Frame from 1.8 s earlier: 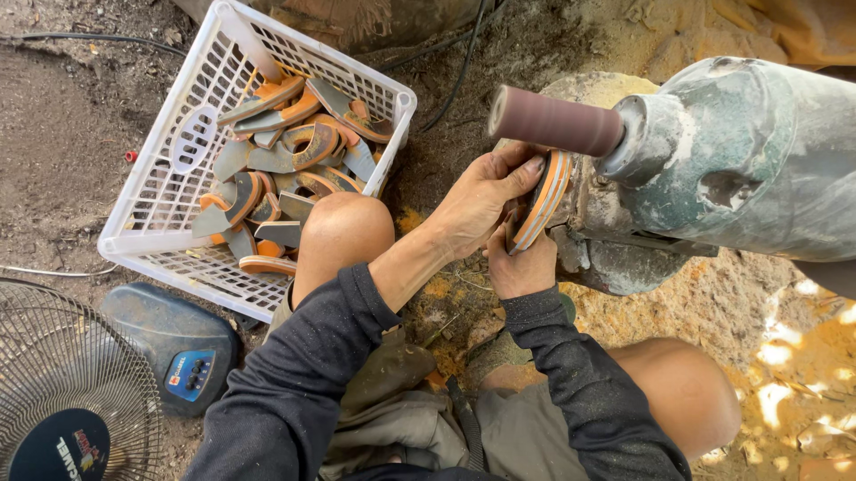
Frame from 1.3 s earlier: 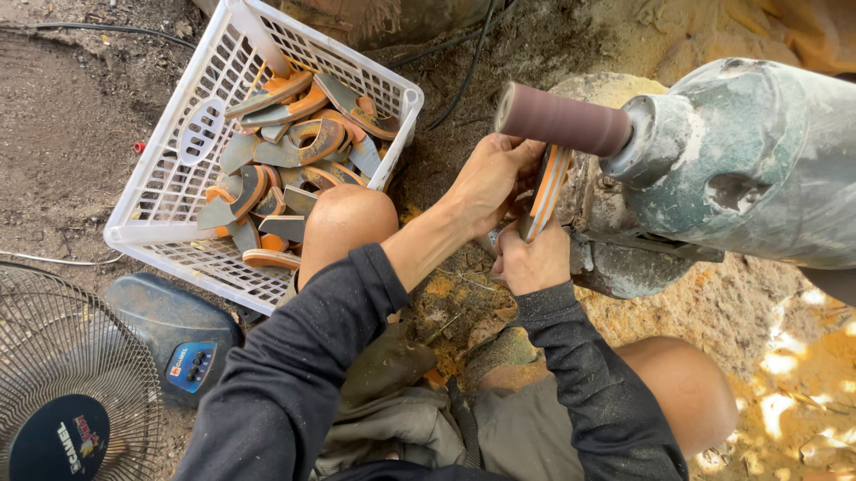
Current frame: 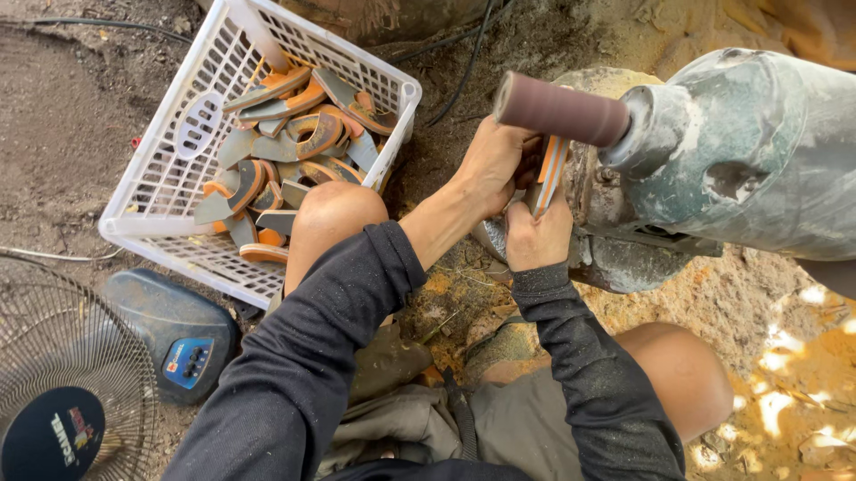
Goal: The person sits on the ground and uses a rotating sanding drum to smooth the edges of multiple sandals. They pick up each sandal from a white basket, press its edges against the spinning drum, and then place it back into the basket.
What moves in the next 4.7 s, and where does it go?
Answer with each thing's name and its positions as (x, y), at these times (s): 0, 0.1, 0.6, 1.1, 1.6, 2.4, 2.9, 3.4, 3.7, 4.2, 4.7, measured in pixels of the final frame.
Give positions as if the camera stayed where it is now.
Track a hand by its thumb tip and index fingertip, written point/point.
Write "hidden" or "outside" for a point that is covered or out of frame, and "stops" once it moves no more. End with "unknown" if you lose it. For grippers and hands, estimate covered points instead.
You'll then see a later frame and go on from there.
orange and grey layered sandal piece: (550, 167) (549, 170) (549, 195) (550, 186) (547, 176) (569, 87) (548, 161) (543, 182) (552, 193) (546, 187) (554, 136)
left hand: (545, 118)/(548, 131) (543, 118)/(553, 138) (544, 152)/(561, 146) (556, 157)/(570, 143) (544, 128)/(555, 136) (556, 44)/(563, 52) (536, 119)/(545, 122) (542, 138)/(555, 136) (554, 171)/(562, 153) (549, 138)/(553, 151) (535, 95)/(541, 96)
right hand: (521, 202)/(524, 189) (518, 209)/(525, 192) (502, 227)/(501, 231) (477, 214)/(480, 196) (486, 214)/(482, 208) (536, 138)/(526, 148) (500, 196)/(488, 209) (486, 216)/(477, 210) (460, 217)/(462, 192) (476, 216)/(465, 208) (513, 174)/(499, 177)

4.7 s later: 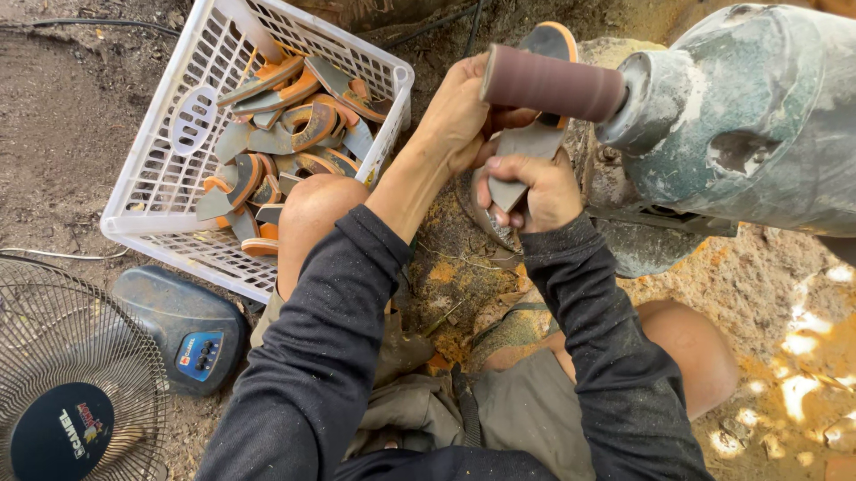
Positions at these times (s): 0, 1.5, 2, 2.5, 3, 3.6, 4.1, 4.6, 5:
orange and grey layered sandal piece: (542, 118) (472, 173) (467, 183) (469, 208) (522, 202) (541, 194) (539, 179) (545, 100) (547, 89)
white plastic basket: (258, 142) (273, 145) (241, 143) (232, 149) stops
left hand: (520, 74)/(528, 74) (403, 137)/(381, 124) (339, 124)/(337, 114) (431, 110)/(431, 121) (483, 151)/(519, 135) (511, 150)/(537, 124) (517, 113)/(534, 102) (523, 27)/(547, 29) (526, 15)/(549, 13)
right hand: (499, 159)/(486, 163) (445, 229)/(440, 225) (452, 241)/(450, 247) (491, 207)/(467, 201) (551, 217)/(534, 230) (577, 211)/(559, 214) (568, 188)/(542, 207) (560, 126)/(535, 135) (565, 119)/(540, 124)

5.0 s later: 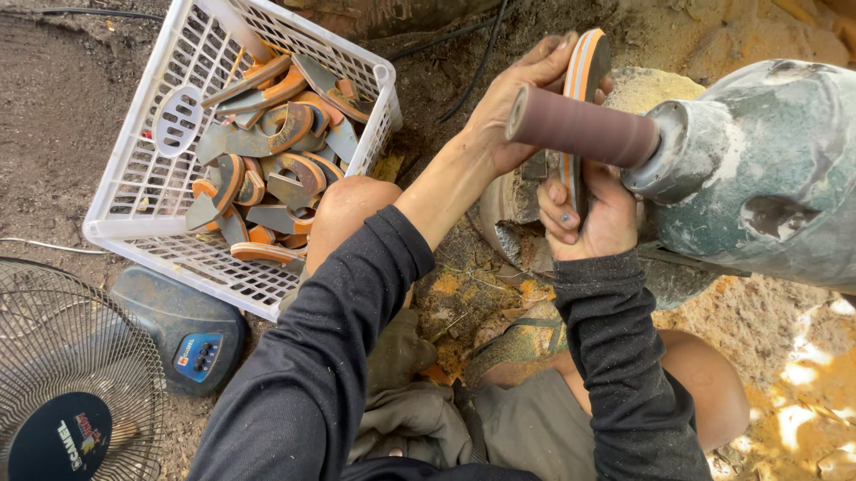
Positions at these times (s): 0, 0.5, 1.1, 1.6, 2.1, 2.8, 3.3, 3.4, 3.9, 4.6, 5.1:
orange and grey layered sandal piece: (578, 120) (563, 216) (561, 234) (554, 224) (561, 192) (575, 134) (554, 219) (553, 227) (552, 222) (553, 215) (553, 204)
left hand: (562, 43)/(585, 40) (545, 145)/(562, 134) (535, 207)/(569, 185) (542, 183)/(572, 160) (559, 123)/(562, 111) (565, 69)/(574, 74) (546, 173)/(558, 155) (544, 183)/(562, 158) (564, 223)/(553, 197) (557, 155)/(575, 147) (567, 131)/(570, 154)
right hand: (595, 153)/(568, 157) (592, 223)/(566, 235) (585, 259)/(562, 236) (568, 248)/(537, 237) (571, 201)/(542, 224) (585, 159)/(555, 183) (572, 242)/(537, 246) (575, 246)/(533, 241) (566, 246)/(568, 212) (602, 178)/(550, 194) (606, 144)/(561, 164)

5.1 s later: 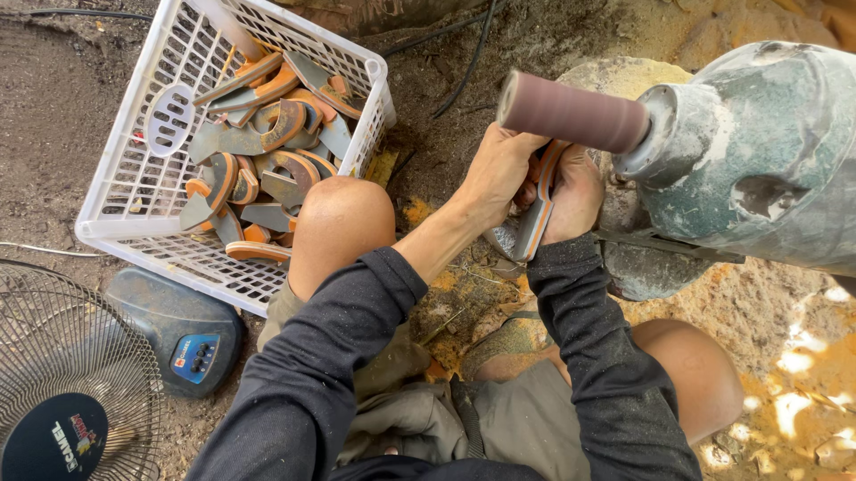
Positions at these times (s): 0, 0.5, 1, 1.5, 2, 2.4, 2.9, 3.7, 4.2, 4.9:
orange and grey layered sandal piece: (540, 194) (543, 223) (524, 181) (593, 106) (614, 95) (613, 95) (565, 165) (583, 125) (560, 178) (567, 160)
left hand: (551, 121)/(555, 143) (545, 174)/(568, 159) (528, 136)/(543, 114) (549, 136)/(560, 138) (569, 108)/(581, 92) (569, 125)/(575, 123) (538, 138)/(554, 131) (551, 114)/(552, 114) (524, 157)/(532, 157) (535, 134)/(549, 130)
right hand: (590, 132)/(548, 154) (576, 202)/(541, 205) (492, 228)/(496, 216) (531, 177)/(527, 175) (548, 155)/(543, 166) (550, 162)/(546, 171) (538, 196)/(538, 202) (556, 172)/(557, 171) (562, 218)/(555, 207) (562, 200)/(557, 189)

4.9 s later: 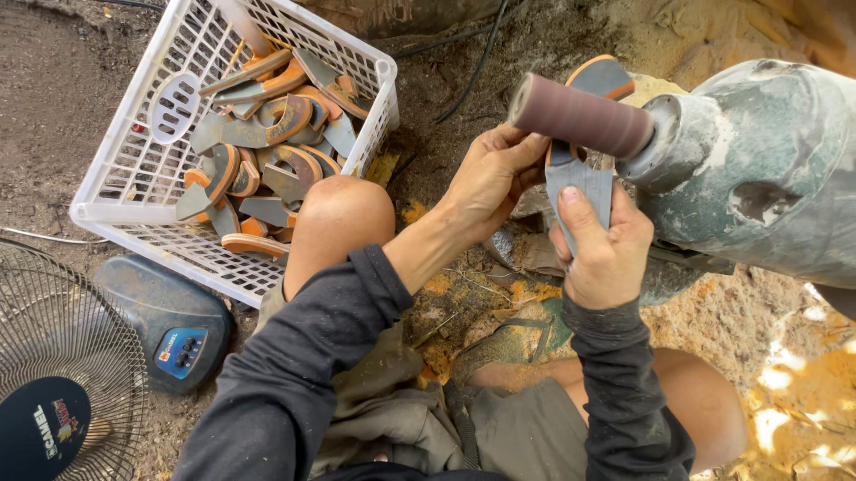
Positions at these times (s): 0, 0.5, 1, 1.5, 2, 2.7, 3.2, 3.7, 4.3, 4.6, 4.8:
orange and grey layered sandal piece: (575, 158) (590, 122) (565, 185) (590, 122) (571, 181) (561, 167) (572, 108) (556, 175) (583, 110) (570, 134) (561, 171)
left hand: (544, 132)/(558, 129) (556, 102)/(557, 108) (535, 159)/(542, 162) (556, 118)/(566, 110) (544, 167)/(553, 158) (556, 62)/(585, 65) (566, 9)/outside (563, 77)/(585, 94) (583, 10)/outside (581, 30)/(604, 27) (560, 77)/(582, 86)
right hand: (570, 194)/(565, 184) (563, 167)/(563, 161) (571, 220)/(564, 213) (572, 173)/(585, 171) (573, 220)/(583, 224) (576, 191)/(539, 169) (585, 156)/(564, 146) (564, 202)/(535, 186) (590, 152)/(567, 145) (577, 170)/(550, 152) (570, 200)/(550, 177)

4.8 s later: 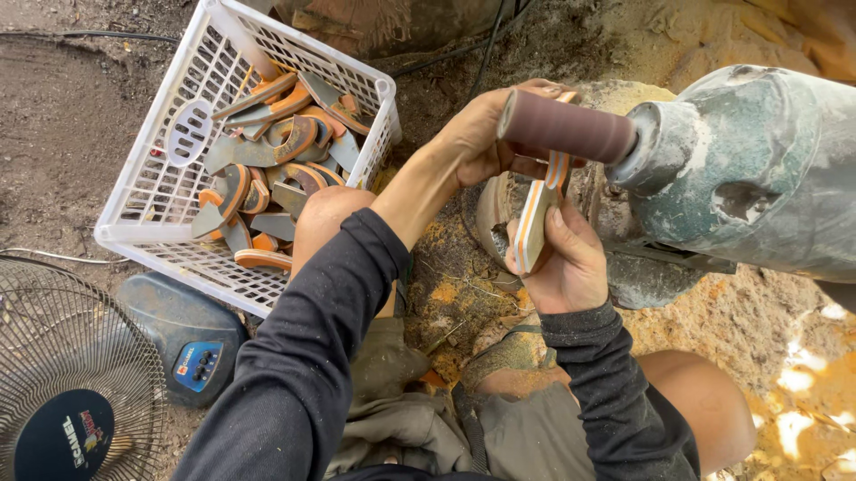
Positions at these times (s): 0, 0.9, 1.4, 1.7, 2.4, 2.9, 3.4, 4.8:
orange and grey layered sandal piece: (550, 183) (554, 135) (561, 142) (561, 173) (565, 156) (556, 189) (560, 144) (536, 215)
left hand: (544, 91)/(568, 97) (518, 49)/(548, 34) (531, 52)/(561, 40) (547, 79)/(570, 82) (559, 71)/(582, 71) (559, 103)/(583, 108) (547, 54)/(569, 50) (536, 148)/(551, 151)
right hand: (558, 212)/(539, 189) (584, 168)/(563, 149) (586, 173)/(560, 161) (573, 200)/(549, 177) (579, 186)/(558, 164) (560, 216)/(544, 192) (576, 179)/(557, 162) (562, 188)/(524, 214)

